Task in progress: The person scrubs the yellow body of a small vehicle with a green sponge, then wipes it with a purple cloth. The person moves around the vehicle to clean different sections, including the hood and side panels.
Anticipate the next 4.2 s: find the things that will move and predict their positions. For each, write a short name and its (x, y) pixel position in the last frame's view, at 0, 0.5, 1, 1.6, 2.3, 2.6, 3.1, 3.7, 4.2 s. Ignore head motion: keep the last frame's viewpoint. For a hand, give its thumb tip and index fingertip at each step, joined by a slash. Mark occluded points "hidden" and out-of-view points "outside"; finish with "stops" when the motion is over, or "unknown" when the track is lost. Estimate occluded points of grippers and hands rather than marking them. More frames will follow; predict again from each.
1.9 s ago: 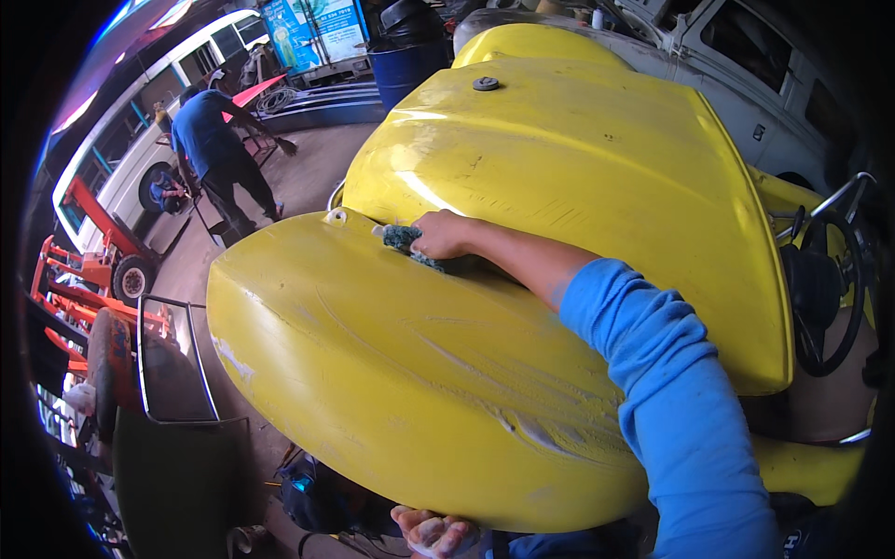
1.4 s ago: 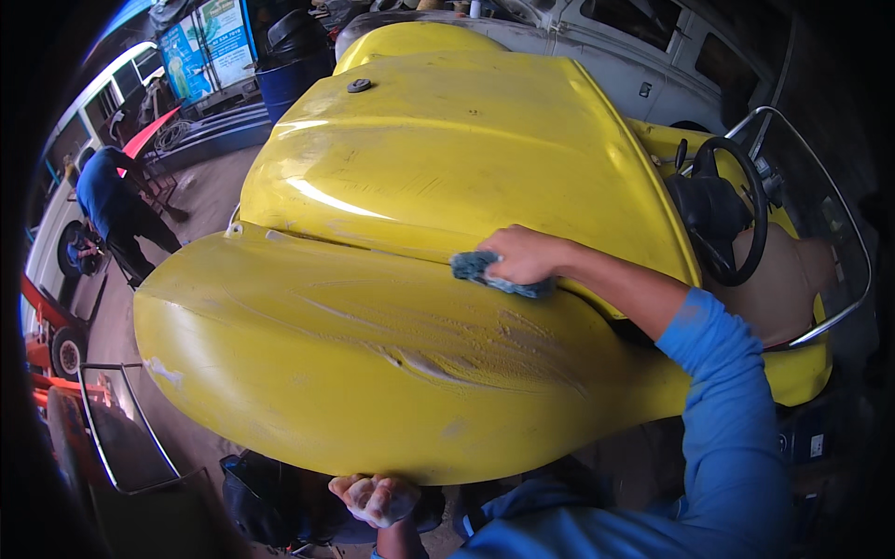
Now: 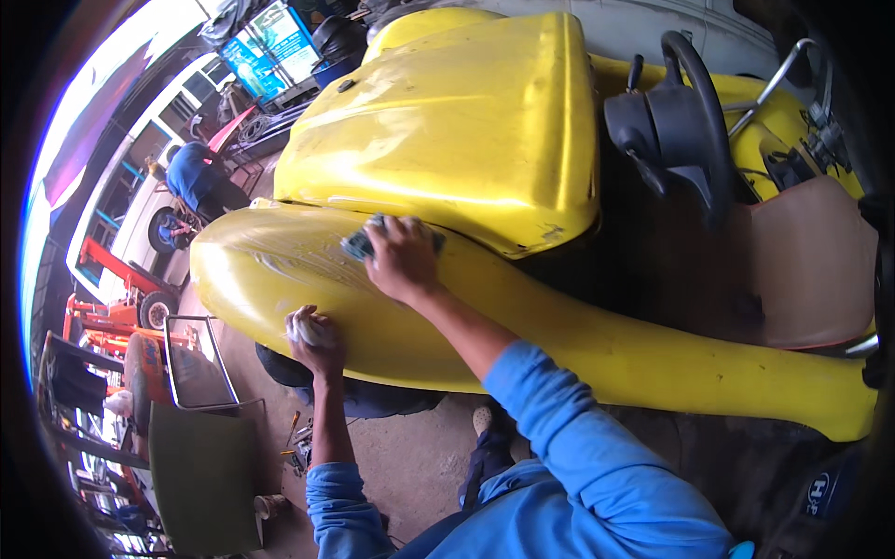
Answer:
green sponge: (375, 242) (587, 301) (460, 275) (522, 268) (657, 356) (498, 342) (763, 385) (627, 351) (511, 331)
small pale blue soap bar: (309, 328) (318, 352) (311, 352) (311, 350) (304, 355) (307, 349) (328, 353) (321, 346) (325, 343)
left hand: (316, 318)/(311, 310) (324, 336)/(319, 331) (321, 340)/(310, 333) (314, 334)/(310, 330) (311, 340)/(304, 334) (316, 335)/(311, 330) (335, 336)/(328, 330) (330, 332)/(325, 324) (333, 329)/(330, 320)
right hand: (382, 268)/(381, 233) (574, 312)/(579, 293) (458, 306)/(460, 271) (531, 287)/(544, 279) (639, 370)/(655, 350) (499, 370)/(499, 346) (748, 384)/(764, 381) (622, 362)/(625, 344) (510, 341)/(518, 321)

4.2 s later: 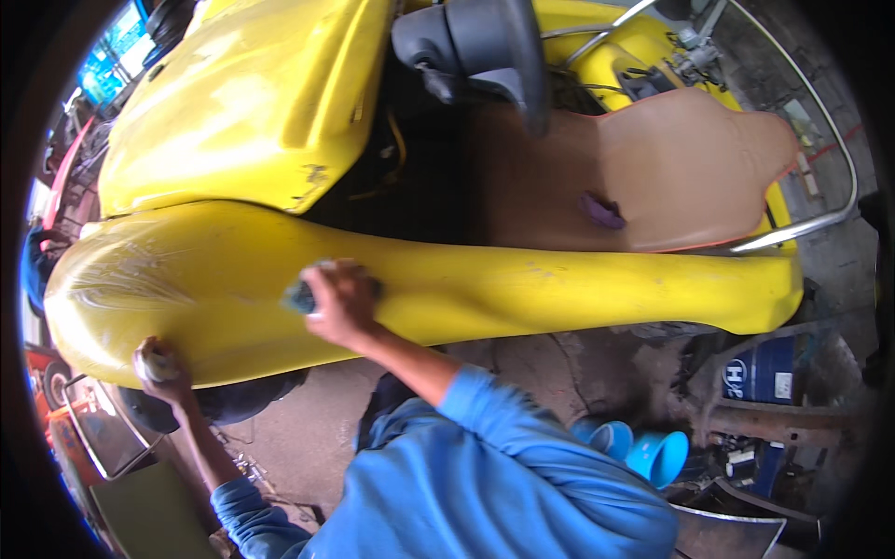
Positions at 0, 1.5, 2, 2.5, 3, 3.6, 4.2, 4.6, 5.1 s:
green sponge: (315, 293) (603, 250) (263, 310) (556, 324) (333, 347) (142, 377) (397, 317) (226, 363) (527, 297)
small pale blue soap bar: (155, 363) (171, 367) (178, 359) (189, 366) (233, 414) (231, 469) (233, 485) (226, 433) (283, 426)
left hand: (157, 346)/(152, 337) (175, 349)/(167, 346) (185, 343)/(177, 339) (193, 350)/(185, 347) (245, 417)/(234, 409) (235, 463)/(231, 458) (232, 474)/(231, 471) (231, 426)/(232, 422) (294, 417)/(294, 413)
right hand: (318, 304)/(318, 282) (590, 254)/(605, 240) (278, 334)/(255, 313) (540, 320)/(565, 314) (312, 358)/(348, 336) (154, 387)/(130, 375) (384, 314)/(399, 292) (235, 382)/(219, 358) (518, 309)/(526, 289)

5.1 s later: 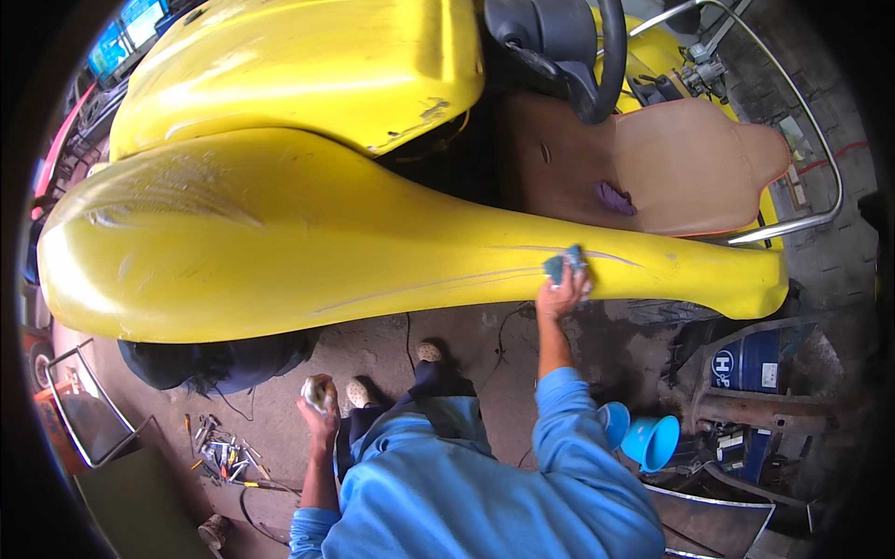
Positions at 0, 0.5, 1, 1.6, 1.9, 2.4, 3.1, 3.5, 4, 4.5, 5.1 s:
green sponge: (564, 267) (487, 258) (590, 261) (427, 198) (318, 269) (350, 369) (393, 464) (510, 352) (454, 395) (409, 521) (429, 377)
small pale blue soap bar: (316, 394) (360, 392) (431, 347) (324, 462) (318, 479) (336, 515) hidden hidden (461, 349) (458, 310) (455, 256)
left hand: (330, 383)/(328, 379) (376, 381)/(372, 375) (447, 351)/(444, 340) (330, 450)/(329, 447) (322, 470)/(321, 467) (336, 508)/(335, 504) (370, 471)/(374, 453) (493, 356)/(488, 327) (456, 401)/(423, 380) (399, 526)/(377, 515) (418, 383)/(408, 376)
right hand: (553, 279)/(564, 260) (473, 276)/(479, 251) (582, 274)/(585, 249) (423, 207)/(436, 185) (330, 287)/(310, 267) (418, 347)/(419, 332) (378, 444)/(374, 438) (486, 358)/(468, 347) (466, 362)/(444, 340) (416, 538)/(376, 524) (456, 266)/(438, 255)

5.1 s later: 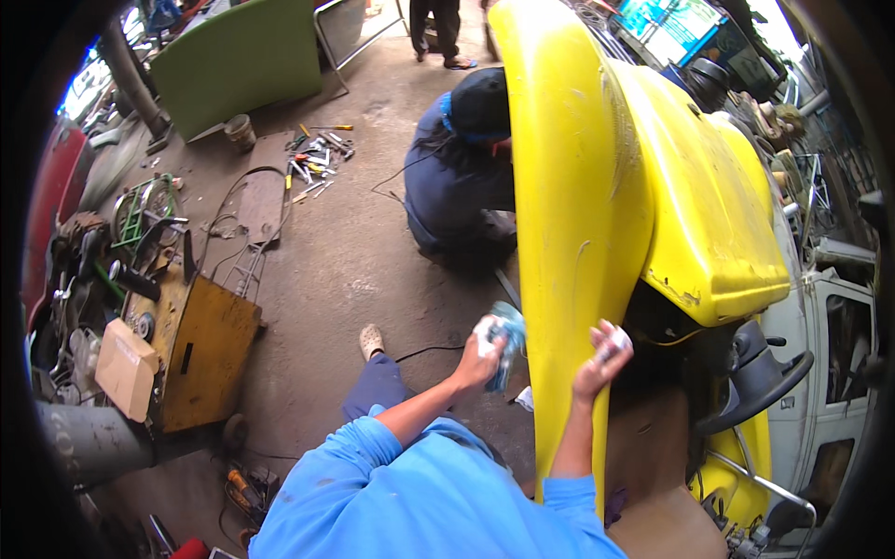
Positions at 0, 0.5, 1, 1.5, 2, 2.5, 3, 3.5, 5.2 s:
green sponge: (505, 342) (542, 268) (570, 337) (616, 157) (537, 267) (585, 388) (615, 338) (593, 483) (612, 490)
small pale blue soap bar: (614, 344) (594, 449) (599, 452) (593, 462) (595, 481) (593, 469) outside outside outside
left hand: (502, 333)/(502, 325) (548, 278)/(540, 259) (580, 346)/(587, 342) (606, 179)/(615, 168) (530, 278)/(542, 268) (568, 400)/(588, 390) (609, 355)/(613, 347) (585, 478)/(594, 474) (604, 516)/(608, 499)
right hand: (610, 345)/(610, 333) (590, 445)/(603, 447) (595, 447)/(605, 452) (588, 456)/(601, 459) (593, 473)/(602, 479) (587, 468)/(600, 469) outside outside outside

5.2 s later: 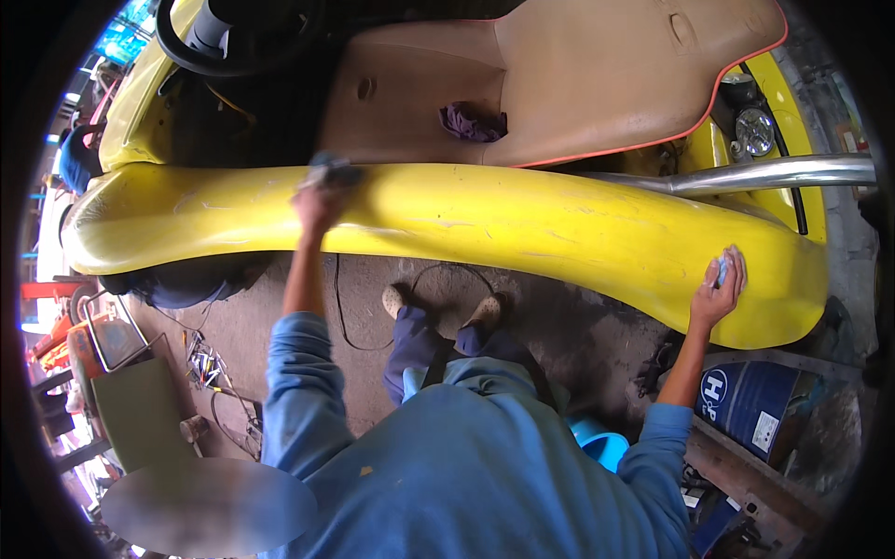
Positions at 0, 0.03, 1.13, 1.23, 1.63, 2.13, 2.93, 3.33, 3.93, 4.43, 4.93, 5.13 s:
green sponge: (333, 175) (305, 186) (379, 243) (347, 244) (525, 253) (296, 302) (247, 430) (251, 443) (208, 393) (158, 358) (88, 138) (136, 108)
small pale blue soap bar: (723, 270) (722, 270) (706, 242) (707, 241) (713, 245) (556, 194) hidden hidden hidden (124, 130) stops
left hand: (385, 179)/(372, 167) (357, 182)/(344, 173) (376, 242)/(367, 245) (339, 240)/(338, 245) (505, 248)/(508, 244) (270, 305)/(278, 280) (244, 441)/(233, 431) (253, 455)/(240, 445) (200, 406)/(197, 398) (146, 365)/(144, 352) (92, 134)/(91, 127) (130, 114)/(127, 105)
right hand: (719, 259)/(727, 250) (720, 259)/(728, 251) (705, 234)/(711, 223) (708, 235)/(714, 224) (709, 230)/(719, 222) (576, 185)/(568, 176) (135, 96)/(130, 93) (154, 93)/(150, 88) (173, 225)/(177, 220) (292, 185)/(302, 180) (496, 160)/(500, 162) (503, 137)/(508, 138)

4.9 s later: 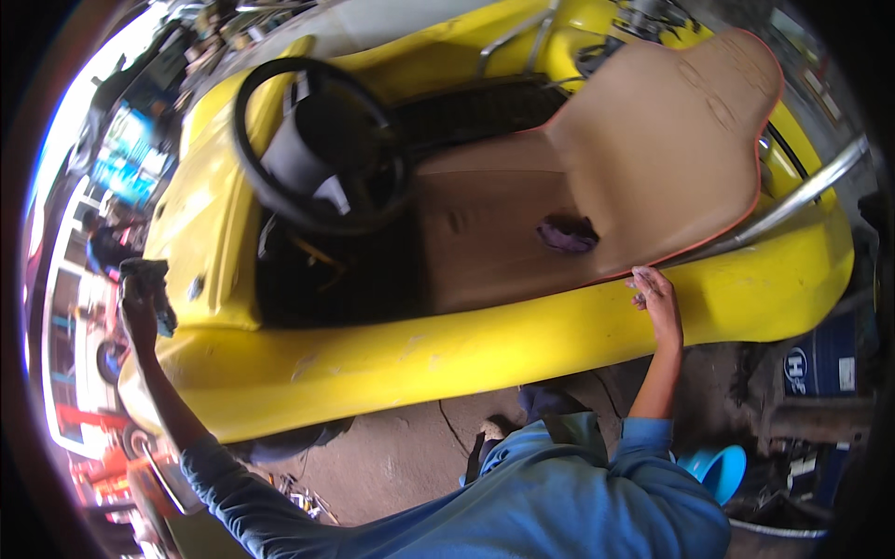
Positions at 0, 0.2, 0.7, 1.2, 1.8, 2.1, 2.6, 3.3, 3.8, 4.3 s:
green sponge: (148, 293) (199, 260) (199, 265) (199, 265) (199, 265) (199, 265) (199, 265) hidden hidden hidden
purple cloth: (568, 233) (568, 233) (555, 236) (435, 272) (385, 381) (372, 410) (509, 436) (456, 493) (458, 499) (421, 498)
left hand: (153, 290)/(147, 280) (194, 268)/(187, 256) (280, 328)/(259, 304) (400, 312)/(411, 299) (364, 378)/(365, 383) (319, 407)/(317, 401) (378, 462)/(381, 447) (439, 512)/(440, 488) (420, 505)/(419, 484) (400, 500)/(399, 486)
right hand: (635, 275)/(631, 273) (625, 251)/(624, 248) (559, 238)/(563, 235) (470, 258)/(448, 240) (407, 415)/(383, 347) (436, 421)/(396, 350) (616, 424)/(615, 350) (490, 490)/(466, 465) (460, 448)/(452, 433) (425, 460)/(406, 438)

